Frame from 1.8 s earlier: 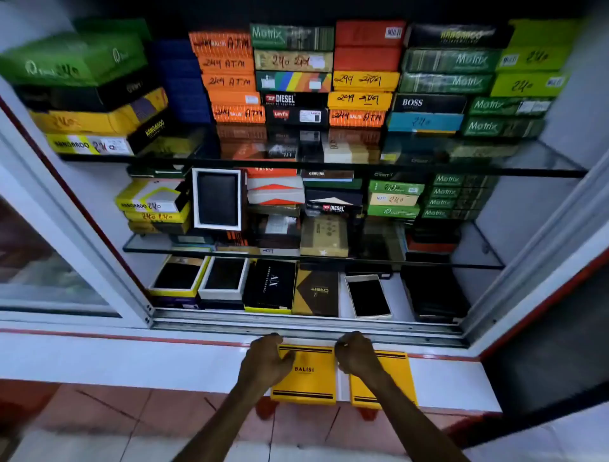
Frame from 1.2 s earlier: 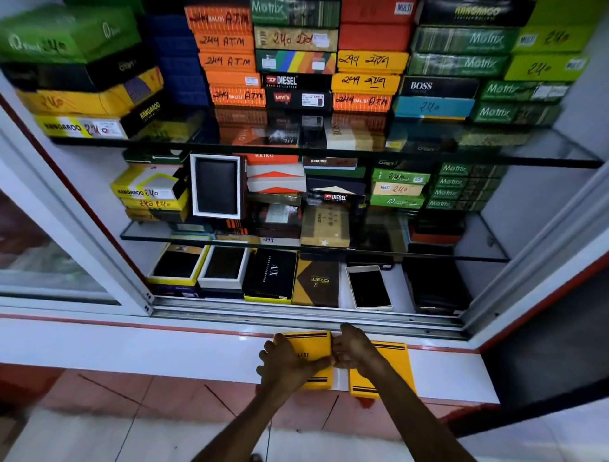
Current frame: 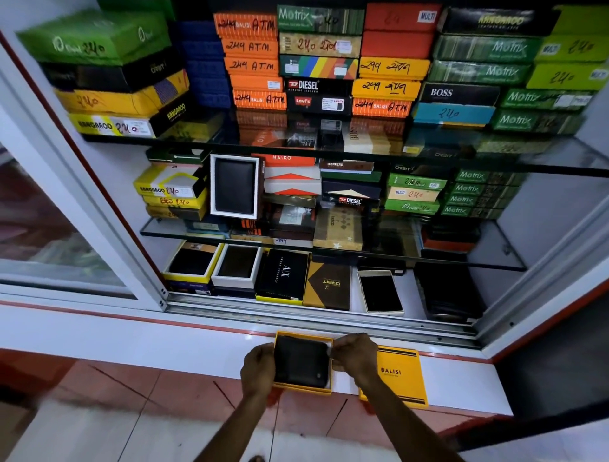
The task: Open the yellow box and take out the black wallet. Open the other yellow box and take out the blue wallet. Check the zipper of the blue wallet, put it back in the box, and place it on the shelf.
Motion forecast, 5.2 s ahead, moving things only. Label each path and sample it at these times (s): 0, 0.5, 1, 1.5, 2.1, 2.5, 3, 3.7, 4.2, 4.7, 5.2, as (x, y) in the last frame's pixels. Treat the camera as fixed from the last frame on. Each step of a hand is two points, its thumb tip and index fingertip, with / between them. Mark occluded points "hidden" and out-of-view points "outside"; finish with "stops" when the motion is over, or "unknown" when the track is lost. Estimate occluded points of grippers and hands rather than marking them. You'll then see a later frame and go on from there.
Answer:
yellow BALISI box lid: (392, 375) (393, 374) (394, 373) (372, 357) hidden hidden hidden hidden hidden hidden hidden
yellow box tray: (303, 363) (305, 363) (314, 358) stops
yellow box tray: hidden hidden (398, 380) (401, 378) (392, 374) (397, 376) (409, 370) stops
blue zip wallet: hidden hidden hidden (398, 378) (386, 373) (388, 372) (384, 306) (345, 241) (360, 212) (352, 209) (362, 250)
left hand: (271, 348)/(281, 353) (326, 337)/(333, 337) (424, 356)/(381, 349) (381, 337)/(379, 349) (368, 355)/(373, 361) (370, 347)/(379, 354) (376, 290)/(376, 287) (335, 217)/(329, 227) (336, 221)/(345, 229) (335, 222)/(339, 221) (338, 237)/(351, 230)
right hand: (326, 354)/(330, 353) (402, 354)/(396, 355) (435, 353)/(418, 371) (429, 374)/(423, 384) (412, 366)/(407, 367) (395, 354)/(411, 355) (414, 279)/(410, 258) (408, 232)/(405, 226) (362, 253)/(367, 254) (375, 246)/(373, 244) (416, 203)/(408, 208)

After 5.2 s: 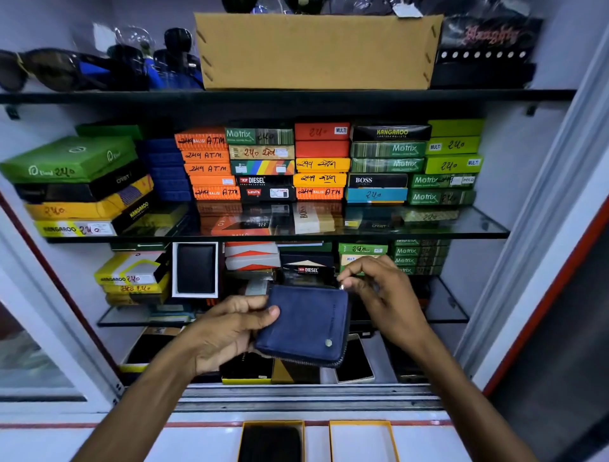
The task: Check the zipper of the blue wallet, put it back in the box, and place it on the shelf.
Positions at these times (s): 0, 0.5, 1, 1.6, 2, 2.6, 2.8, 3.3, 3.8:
yellow box tray: (363, 443) (363, 443) (363, 443) (363, 443) (363, 443) (361, 386) (359, 320) (357, 267) (354, 270)
blue zip wallet: (304, 324) (336, 333) (333, 313) (359, 397) (367, 450) (359, 388) (356, 322) (356, 267) (353, 270)
left hand: (280, 314)/(296, 305) (312, 315)/(325, 320) (301, 333)/(303, 305) (332, 396)/(330, 380) (355, 446)/(348, 449) (324, 378)/(323, 367) (320, 314)/(318, 301) (332, 275)/(332, 250) (295, 317)/(298, 300)
right hand: (344, 277)/(339, 281) (319, 297)/(313, 292) (371, 330)/(367, 300) (387, 387)/(384, 372) (390, 436)/(387, 434) (392, 378)/(391, 368) (392, 311)/(391, 299) (385, 266)/(384, 256) (368, 319)/(364, 309)

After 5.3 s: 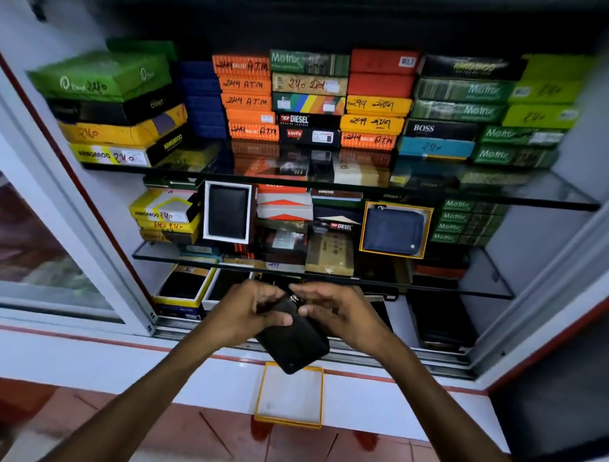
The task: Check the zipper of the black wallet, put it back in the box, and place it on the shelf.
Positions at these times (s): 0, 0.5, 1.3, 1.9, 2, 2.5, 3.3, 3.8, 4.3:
yellow box tray: (290, 394) (290, 394) (290, 394) (290, 394) (290, 394) (290, 394) (290, 394) (290, 394) (296, 323)
black zip wallet: (292, 333) (288, 309) (310, 250) (323, 296) (331, 310) (327, 282) (300, 345) (290, 393) (296, 324)
left hand: (292, 320)/(295, 311) (280, 286)/(282, 284) (289, 255)/(304, 261) (308, 275)/(315, 273) (319, 284)/(326, 282) (302, 270)/(306, 261) (279, 342)/(273, 315) (278, 381)/(270, 378) (270, 312)/(267, 304)
right hand: (301, 310)/(290, 286) (329, 283)/(324, 278) (322, 288)/(321, 286) (352, 250)/(348, 249) (335, 258)/(330, 254) (376, 271)/(363, 261) (330, 346)/(334, 324) (312, 387)/(313, 380) (329, 315)/(333, 308)

